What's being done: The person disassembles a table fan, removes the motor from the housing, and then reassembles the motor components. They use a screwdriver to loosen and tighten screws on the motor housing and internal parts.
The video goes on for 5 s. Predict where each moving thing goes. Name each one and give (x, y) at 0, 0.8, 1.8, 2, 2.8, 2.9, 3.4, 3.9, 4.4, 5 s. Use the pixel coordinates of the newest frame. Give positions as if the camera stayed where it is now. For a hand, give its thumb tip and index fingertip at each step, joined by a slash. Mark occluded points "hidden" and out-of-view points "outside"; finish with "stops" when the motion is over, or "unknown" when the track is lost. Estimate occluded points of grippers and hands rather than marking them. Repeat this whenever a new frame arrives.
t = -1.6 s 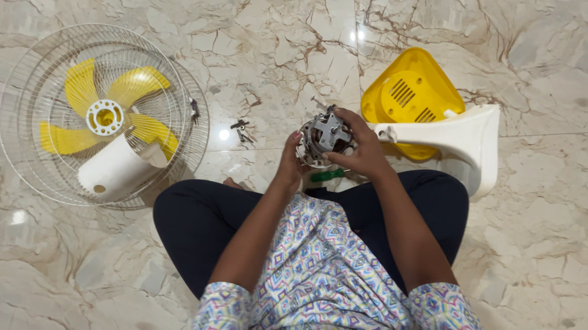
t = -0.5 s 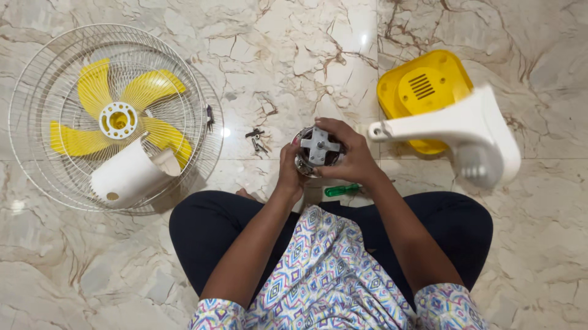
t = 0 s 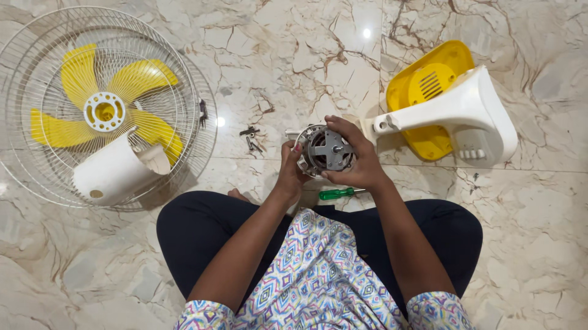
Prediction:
silver motor end cover with bracket: (332, 150) (327, 154) (322, 155) (324, 156) (333, 150) (334, 149) (333, 149) (333, 147) (328, 164) (328, 165)
round metal motor housing with rotor: (313, 153) (314, 156) (312, 159) (313, 160) (316, 157) (316, 156) (316, 155) (321, 162) (320, 167) (318, 167)
white plastic fan stand: (466, 112) (458, 114) (458, 114) (458, 114) (458, 114) (458, 114) (458, 114) (465, 130) (457, 160) (456, 155)
yellow plastic fan base: (430, 98) (425, 102) (425, 102) (425, 102) (425, 102) (425, 102) (425, 102) (431, 105) (432, 112) (432, 107)
left hand: (297, 145)/(300, 142) (298, 146)/(303, 146) (295, 145)/(299, 148) (295, 146)/(300, 148) (301, 149)/(304, 148) (304, 150)/(305, 148) (306, 152)/(305, 147) (306, 150)/(307, 151) stops
right hand: (325, 174)/(329, 125) (322, 172)/(334, 133) (344, 160)/(342, 139) (348, 155)/(341, 139) (328, 169)/(344, 126) (329, 168)/(344, 126) (329, 169)/(343, 125) (329, 163)/(343, 125) (335, 170)/(335, 138) (339, 163)/(333, 139)

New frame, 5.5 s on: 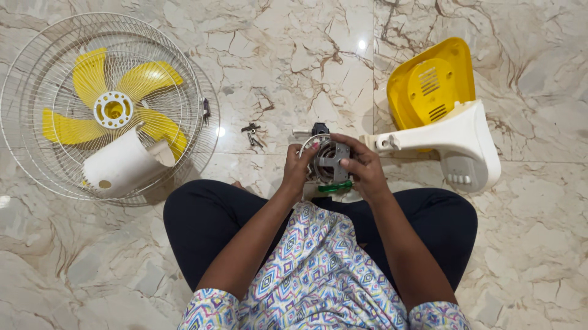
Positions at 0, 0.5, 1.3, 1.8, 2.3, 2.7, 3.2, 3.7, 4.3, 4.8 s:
silver motor end cover with bracket: (332, 160) (335, 158) (333, 156) (335, 152) (332, 150) (333, 148) (335, 147) (389, 142) (358, 169) (361, 165)
right hand: (342, 163)/(334, 137) (343, 161)/(338, 133) (323, 182)/(340, 132) (332, 180)/(344, 129) (335, 177)/(343, 130) (336, 175)/(343, 129) (336, 172)/(344, 133) (379, 173)/(393, 132) (346, 187)/(361, 171) (348, 174)/(365, 158)

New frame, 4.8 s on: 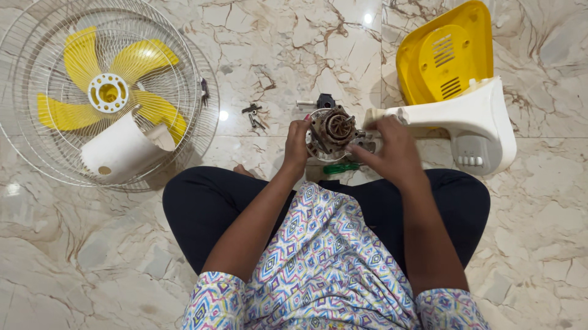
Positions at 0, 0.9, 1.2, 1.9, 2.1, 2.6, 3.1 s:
brown motor stator with windings: (333, 129) (343, 130) (368, 118) (376, 128) (377, 128) (378, 138) (379, 133)
left hand: (306, 119)/(310, 126) (305, 119)/(312, 127) (303, 119)/(311, 126) (307, 122)/(310, 128) (311, 122)/(312, 130) (320, 125)/(314, 129) (314, 126)/(314, 131)
right hand: (352, 154)/(369, 137) (330, 145)/(345, 110) (363, 133)/(388, 96) (401, 112)/(383, 104) (400, 112)/(379, 110) (392, 138)/(388, 108) (401, 120)/(385, 110)

